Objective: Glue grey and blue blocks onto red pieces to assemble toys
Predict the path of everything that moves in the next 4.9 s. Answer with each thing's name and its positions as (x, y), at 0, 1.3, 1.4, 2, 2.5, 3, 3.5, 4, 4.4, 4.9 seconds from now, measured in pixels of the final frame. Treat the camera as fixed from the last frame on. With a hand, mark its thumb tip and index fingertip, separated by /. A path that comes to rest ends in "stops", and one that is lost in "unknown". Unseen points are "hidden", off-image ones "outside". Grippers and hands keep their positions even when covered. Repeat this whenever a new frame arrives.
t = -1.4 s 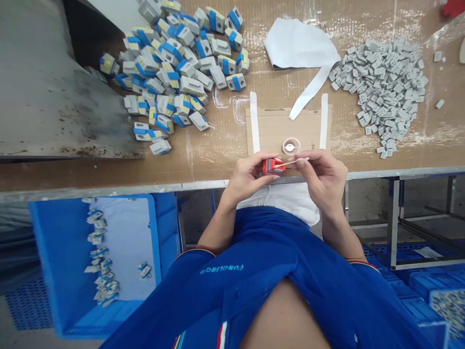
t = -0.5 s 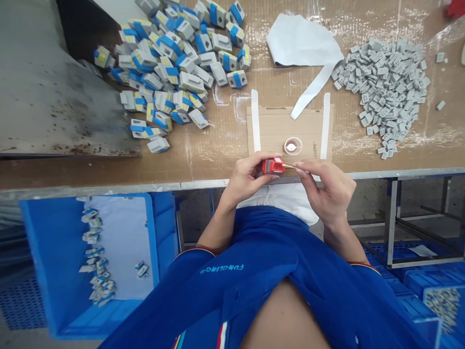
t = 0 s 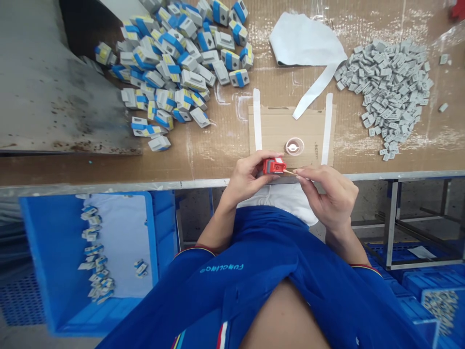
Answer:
red toy body piece: (273, 167) (271, 168) (271, 168) (246, 169) (192, 192) (203, 187) (202, 178) (234, 166) (244, 165) (245, 164)
grey, blue and yellow block: (200, 117) (200, 117) (200, 117) (200, 117) (204, 116) (237, 145) (228, 161) (244, 174) (256, 166) (253, 167)
thin wooden glue stick: (294, 174) (306, 144) stops
left hand: (280, 180)/(282, 156) (278, 183)/(278, 158) (277, 183)/(278, 158) (256, 183)/(250, 158) (210, 205)/(189, 176) (212, 203)/(203, 174) (210, 194)/(203, 161) (243, 185)/(237, 153) (254, 185)/(248, 153) (255, 182)/(251, 151)
right hand: (296, 178)/(289, 178) (310, 142)/(307, 145) (304, 142)/(303, 147) (310, 157)/(317, 146) (205, 123)/(203, 111) (241, 149)/(235, 146) (230, 160)/(218, 136) (245, 181)/(253, 148) (257, 169)/(265, 157) (253, 172)/(260, 167)

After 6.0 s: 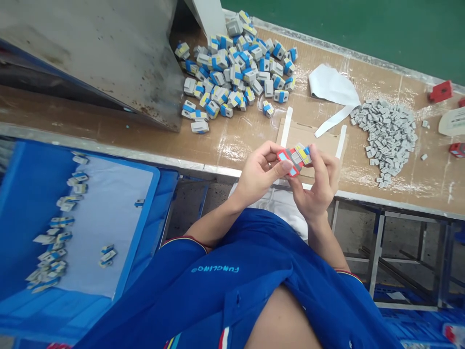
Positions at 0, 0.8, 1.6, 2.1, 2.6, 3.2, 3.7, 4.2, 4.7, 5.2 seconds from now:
red toy body piece: (289, 163) (286, 173) (279, 163) (278, 165) (283, 164) (267, 164) (280, 165) (276, 166) (272, 162) (275, 162)
grey, blue and yellow block: (303, 154) (303, 155) (299, 150) (299, 150) (305, 149) (294, 155) (303, 156) (294, 157) stops
left hand: (295, 166)/(287, 159) (281, 186)/(284, 148) (268, 176)/(278, 142) (268, 173)/(279, 144) (274, 173)/(280, 142) (255, 158)/(283, 157) (271, 158)/(292, 161) (261, 154)/(275, 155) (260, 150)/(274, 143) (266, 156)/(280, 147)
right hand: (288, 176)/(312, 143) (286, 184)/(303, 149) (276, 176)/(289, 137) (273, 177)/(288, 140) (280, 177)/(300, 140) (255, 180)/(294, 129) (264, 167)/(288, 129) (267, 168)/(280, 140) (263, 163)/(272, 139) (266, 159)/(275, 132)

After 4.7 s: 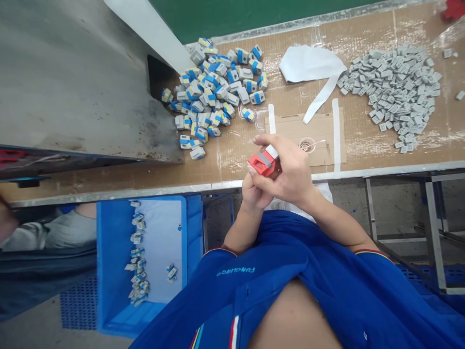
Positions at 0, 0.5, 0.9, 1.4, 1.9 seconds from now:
left hand: (252, 155)/(262, 144) (260, 159)/(270, 145) (261, 158)/(269, 154) (258, 157)/(267, 151) (252, 154)/(266, 147)
right hand: (247, 170)/(250, 144) (249, 166)/(252, 136) (248, 167)/(252, 148) (244, 169)/(254, 161) (240, 170)/(246, 150)

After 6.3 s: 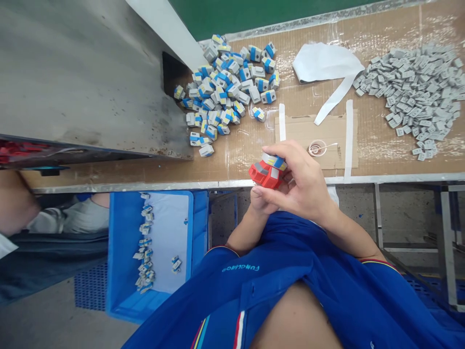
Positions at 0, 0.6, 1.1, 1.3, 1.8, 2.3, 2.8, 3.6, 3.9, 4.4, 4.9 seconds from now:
red toy body piece: (264, 174) (273, 176) (275, 182) (273, 182) (275, 174) (274, 177) (280, 157) (286, 176) (288, 182) (293, 180) (293, 174)
grey, blue and yellow block: (274, 161) (274, 160) (276, 165) (275, 165) (281, 157) (286, 170) (290, 172) (285, 192) (286, 200) (288, 198) (291, 193)
left hand: (258, 180)/(292, 162) (282, 193)/(273, 154) (285, 199)/(276, 158) (286, 200)/(276, 158) (284, 186)/(274, 152) (275, 191)/(284, 162) (289, 197)/(278, 149) (282, 206)/(288, 165) (279, 218)/(282, 167) (280, 212)/(288, 167) (283, 207)/(288, 161)
right hand: (251, 191)/(256, 154) (279, 190)/(276, 152) (286, 193)/(281, 158) (286, 193)/(282, 160) (295, 178)/(279, 160) (290, 174)/(275, 166) (282, 186)/(283, 153) (290, 203)/(288, 161) (291, 209)/(288, 169) (294, 211)/(294, 168) (295, 199)/(296, 162)

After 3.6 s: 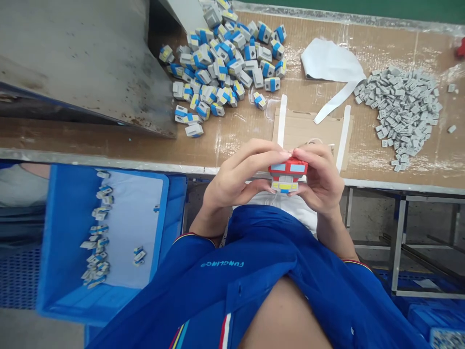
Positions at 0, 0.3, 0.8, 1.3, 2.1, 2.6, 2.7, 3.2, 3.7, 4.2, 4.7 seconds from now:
red toy body piece: (288, 169) (290, 175) (294, 173) (295, 168) (308, 170) (317, 170) (318, 170) (320, 182) (318, 177) (310, 167) (308, 177)
grey, blue and yellow block: (285, 185) (285, 193) (288, 191) (290, 187) (305, 189) (314, 190) (315, 189) (314, 202) (311, 196) (305, 189) (302, 198)
left hand: (279, 199)/(295, 157) (277, 211)/(287, 159) (279, 204)/(292, 159) (283, 199)/(292, 154) (292, 211)/(304, 157) (295, 223)/(321, 157) (295, 226)/(323, 158) (284, 233)/(310, 172) (288, 222)/(308, 165) (283, 222)/(308, 157) (281, 220)/(297, 159)
right hand: (287, 197)/(292, 154) (288, 203)/(289, 163) (291, 205)/(295, 162) (292, 193)/(298, 156) (307, 195)/(317, 158) (314, 198)/(327, 159) (315, 197)/(327, 160) (315, 210)/(329, 170) (313, 207)/(322, 164) (309, 206)/(321, 157) (308, 208)/(325, 161)

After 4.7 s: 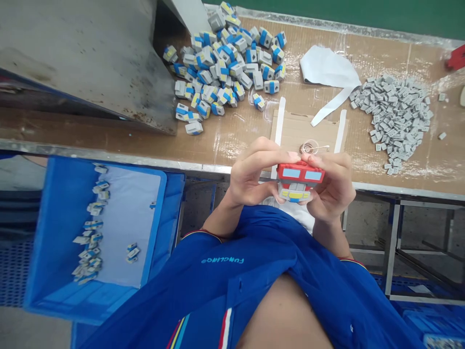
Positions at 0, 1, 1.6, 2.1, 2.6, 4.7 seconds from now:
red toy body piece: (300, 174) (294, 167) (295, 168) (289, 176) (289, 180) hidden
grey, blue and yellow block: (294, 194) (291, 153) (296, 150) (286, 160) (282, 168) hidden
left hand: (273, 215)/(290, 157) (274, 165)/(292, 153) (286, 170)/(287, 160) (286, 170)/(285, 155) (284, 178)/(292, 166) (8, 124)/(51, 137)
right hand: (299, 204)/(315, 159) (286, 178)/(290, 154) (306, 162)/(295, 169) (293, 173)/(290, 176) (288, 184)/(285, 178) unknown

